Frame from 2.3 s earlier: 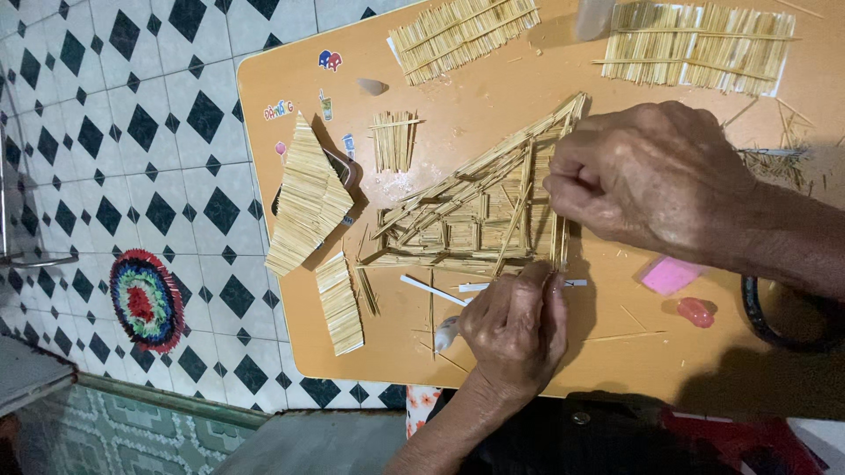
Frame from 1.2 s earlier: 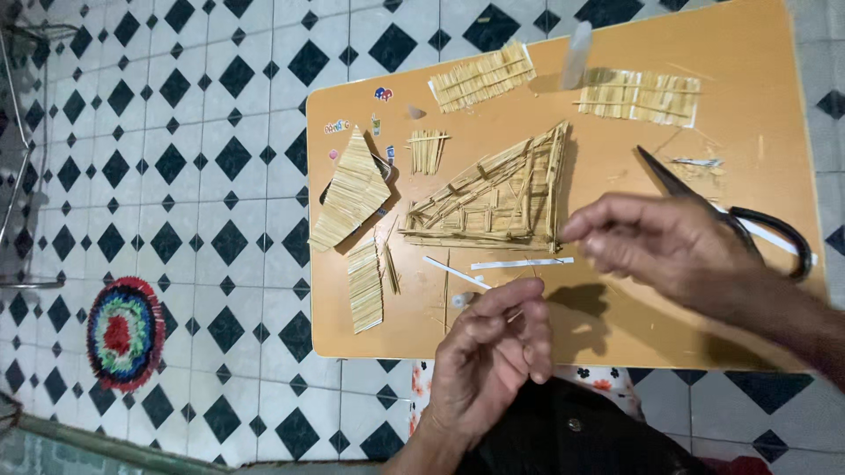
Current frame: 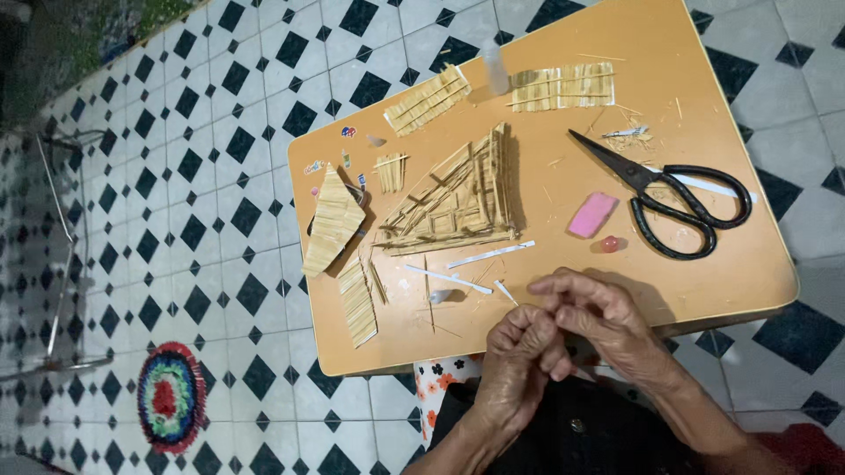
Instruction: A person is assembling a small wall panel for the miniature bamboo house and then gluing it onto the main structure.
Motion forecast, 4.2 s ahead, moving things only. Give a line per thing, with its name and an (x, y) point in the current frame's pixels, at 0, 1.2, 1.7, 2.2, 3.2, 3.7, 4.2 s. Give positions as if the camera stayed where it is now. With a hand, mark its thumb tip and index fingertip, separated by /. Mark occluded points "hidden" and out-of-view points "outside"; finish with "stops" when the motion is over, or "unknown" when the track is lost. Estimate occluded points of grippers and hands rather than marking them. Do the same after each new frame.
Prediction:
left hand: (547, 320)/(547, 336) (527, 232)/(496, 193) (490, 179)/(470, 133) (462, 178)/(482, 140) (467, 183)/(486, 135) (469, 183)/(489, 134) (468, 180)/(493, 135)
right hand: (557, 310)/(534, 291) (545, 187)/(543, 152) (535, 180)/(538, 134) (527, 174)/(531, 129) (522, 170)/(529, 130) (506, 165)/(504, 134) (497, 160)/(494, 131)

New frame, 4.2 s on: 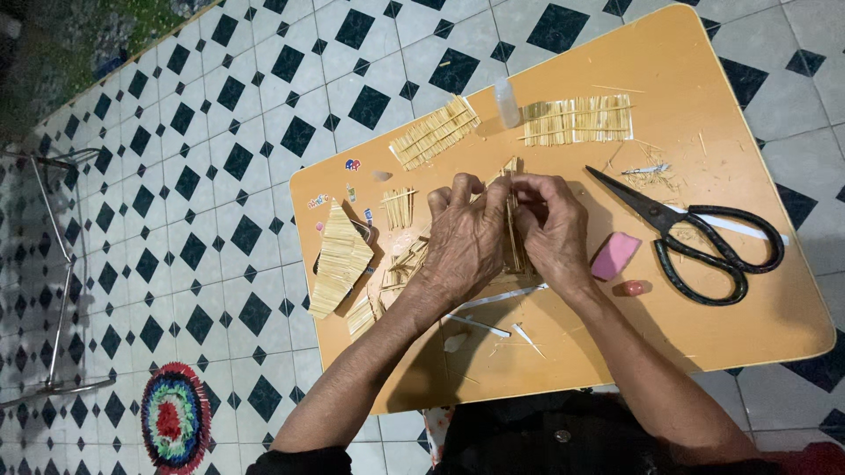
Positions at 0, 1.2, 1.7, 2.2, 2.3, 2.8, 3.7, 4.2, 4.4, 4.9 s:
left hand: (487, 229)/(513, 184) (491, 227)/(513, 189) (491, 222)/(509, 194) (490, 219)/(514, 176) (489, 221)/(514, 176) (491, 219)/(513, 183) (485, 230)/(501, 212) (372, 333)/(347, 354) (340, 366)/(342, 364) (369, 384)/(379, 381)
right hand: (516, 206)/(513, 177) (528, 194)/(521, 178) (530, 198)/(520, 179) (534, 192)/(507, 177) (533, 190)/(507, 177) (530, 185)/(515, 169) (540, 182)/(524, 163) (579, 262)/(575, 239) (499, 341)/(483, 324) (465, 353)/(447, 330)

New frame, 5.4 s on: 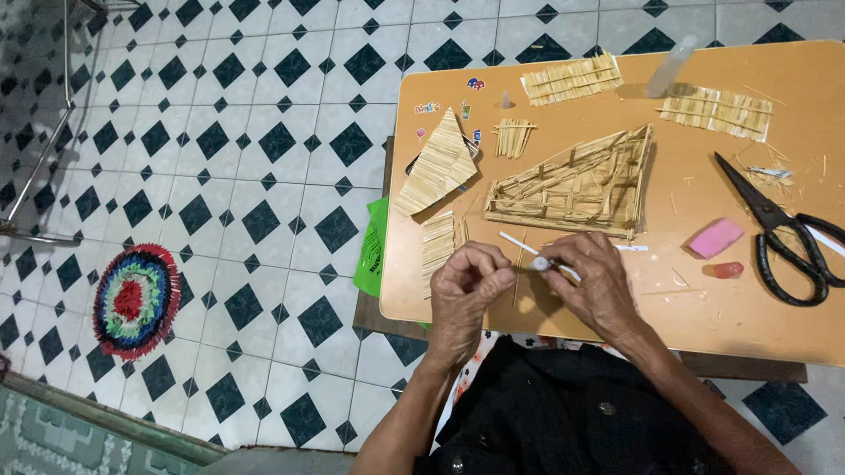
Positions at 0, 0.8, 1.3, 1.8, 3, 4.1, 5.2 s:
small white glue bottle with nozzle: (541, 265) (738, 219) (727, 164) (700, 161) (683, 162) (690, 150) (690, 136)
left hand: (514, 270)/(494, 278) (631, 234)/(629, 201) (654, 198)/(668, 147) (642, 197)/(653, 137) (635, 181)/(661, 129) (634, 174)/(667, 126) (639, 175)/(669, 125)
right hand: (543, 275)/(541, 260) (735, 239)/(753, 207) (745, 171)/(745, 156) (727, 160)/(718, 153) (708, 162)/(699, 154) (730, 149)/(709, 144) (719, 125)/(711, 131)

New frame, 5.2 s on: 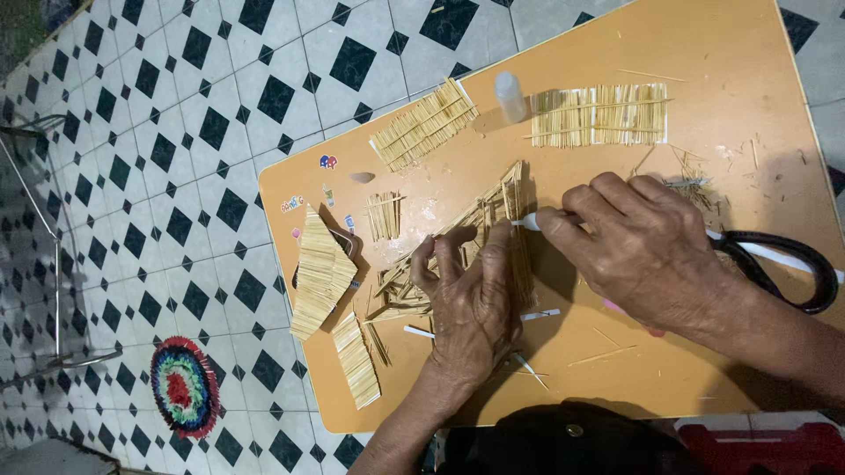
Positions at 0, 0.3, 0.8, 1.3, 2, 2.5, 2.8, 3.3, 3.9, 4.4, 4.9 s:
small white glue bottle with nozzle: (535, 222) (531, 222) (539, 221) (562, 217) (556, 208) (543, 211) (564, 196) (569, 171) (560, 177) (558, 168) (545, 158)
left hand: (492, 282)/(501, 221) (490, 282)/(502, 224) (485, 280)/(504, 231) (502, 276)/(513, 241) (513, 266)/(519, 248) (515, 265)/(517, 249) (514, 263)/(515, 251) (518, 264)/(517, 251) (517, 265)/(515, 246) (511, 261)/(512, 250) (510, 260)/(512, 253)
right hand: (563, 201)/(556, 212) (556, 207)/(553, 216) (574, 219)/(555, 199) (583, 216)/(566, 198) (566, 210)/(563, 192) (550, 209)/(541, 198) (582, 197)/(580, 179) (583, 174)/(583, 152) (575, 179)/(574, 164) (573, 168)/(567, 147) (549, 163)/(546, 139)

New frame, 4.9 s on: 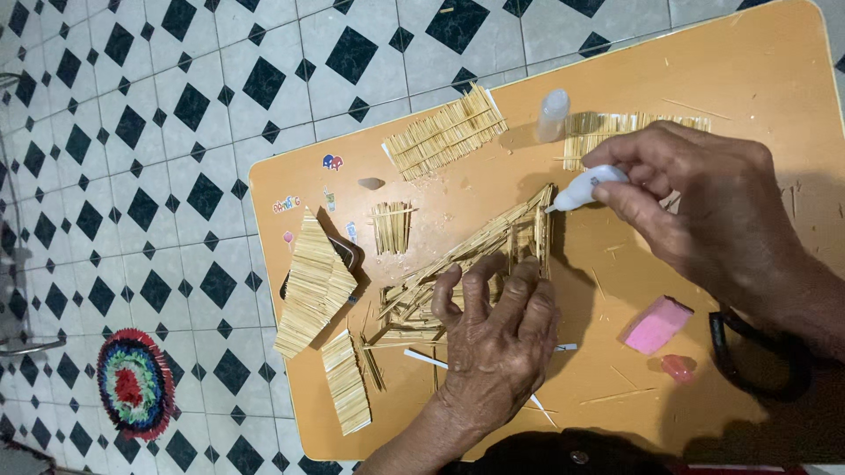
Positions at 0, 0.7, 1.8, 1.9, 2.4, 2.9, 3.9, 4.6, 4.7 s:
small white glue bottle with nozzle: (588, 187) (583, 188) (580, 163) (578, 165) (570, 170) (563, 170) stops
left hand: (542, 296)/(545, 288) (552, 221)/(543, 187) (492, 191)/(513, 192) (488, 196)/(517, 201) (482, 205)/(532, 204) (484, 200)/(530, 200) (470, 196)/(512, 203) (464, 204)/(510, 200) (470, 197)/(508, 201)
right hand: (591, 193)/(592, 167) (600, 186)/(583, 141) (585, 164)/(581, 152) (585, 169)/(575, 155) (573, 183)/(570, 162) (569, 178)/(569, 169) (564, 168)/(559, 174) (567, 170)/(569, 170) (568, 172)/(576, 169)

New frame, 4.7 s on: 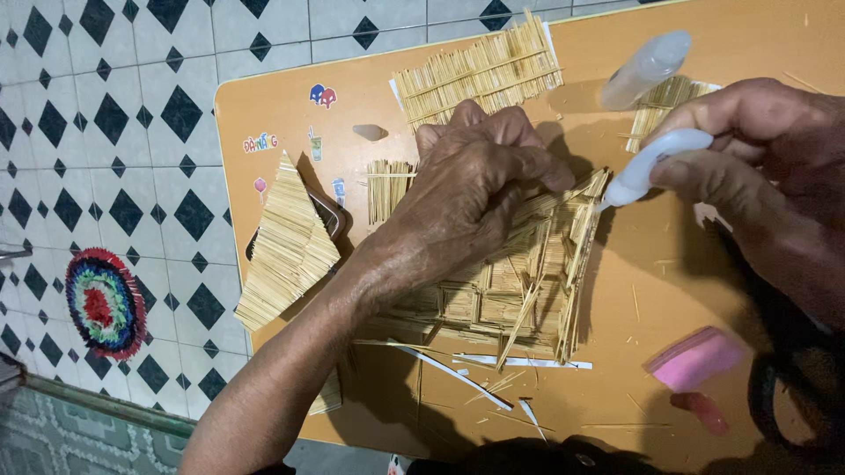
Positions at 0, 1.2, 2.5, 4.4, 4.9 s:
small white glue bottle with nozzle: (650, 166) (655, 162) (654, 159) (645, 268) (656, 256)
left hand: (511, 175)/(565, 190) (497, 190)/(567, 186) (493, 194)/(564, 188) outside/(587, 472) outside/(572, 401)
right hand: (660, 162)/(666, 158) (664, 156)/(643, 156) (658, 157)/(655, 152) (668, 278)/(664, 264) (668, 265)/(673, 248)

